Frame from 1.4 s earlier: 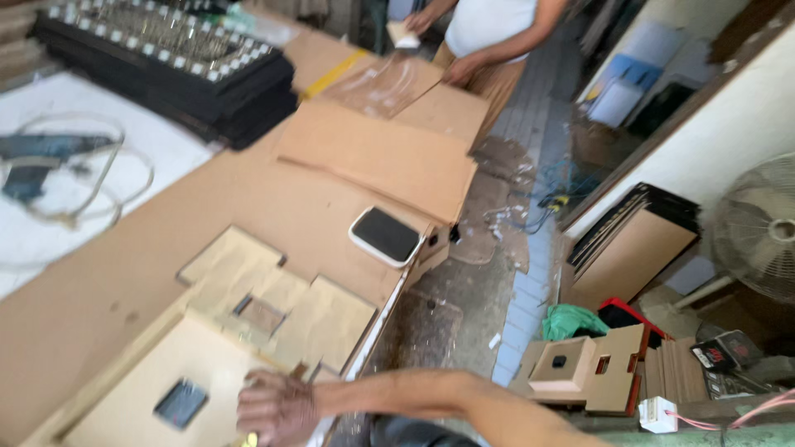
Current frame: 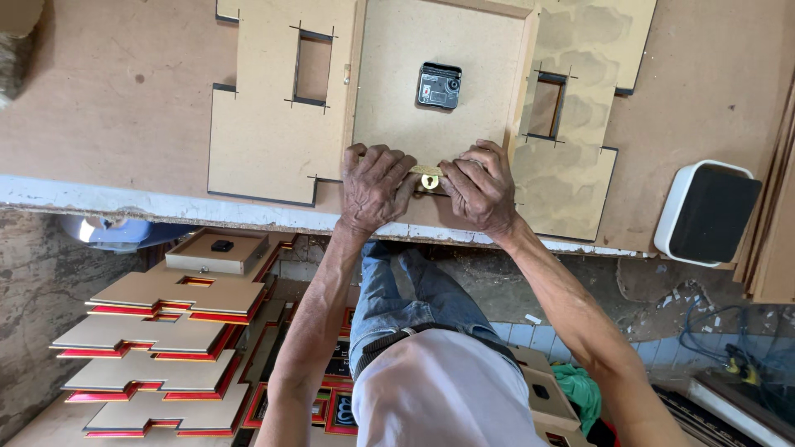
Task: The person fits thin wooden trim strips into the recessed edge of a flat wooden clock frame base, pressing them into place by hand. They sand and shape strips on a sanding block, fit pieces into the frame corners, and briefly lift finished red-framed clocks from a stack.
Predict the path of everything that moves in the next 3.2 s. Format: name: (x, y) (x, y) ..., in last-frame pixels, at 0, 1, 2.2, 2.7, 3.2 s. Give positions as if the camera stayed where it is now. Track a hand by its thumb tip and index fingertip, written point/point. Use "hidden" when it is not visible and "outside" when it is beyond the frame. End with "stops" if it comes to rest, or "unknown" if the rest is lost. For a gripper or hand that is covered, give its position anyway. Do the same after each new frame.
thin wooden trim strip: (429, 192) (427, 188) (488, 192) (504, 202) hidden
left hand: (418, 176)/(411, 160) (404, 171)/(413, 151) (472, 221)/(481, 194) (518, 186)/(528, 165) (558, 159)/(569, 143)
right hand: (439, 176)/(443, 164) (439, 166)/(433, 159) (496, 204)/(502, 195) (501, 226)/(512, 207) (502, 211)/(511, 198)

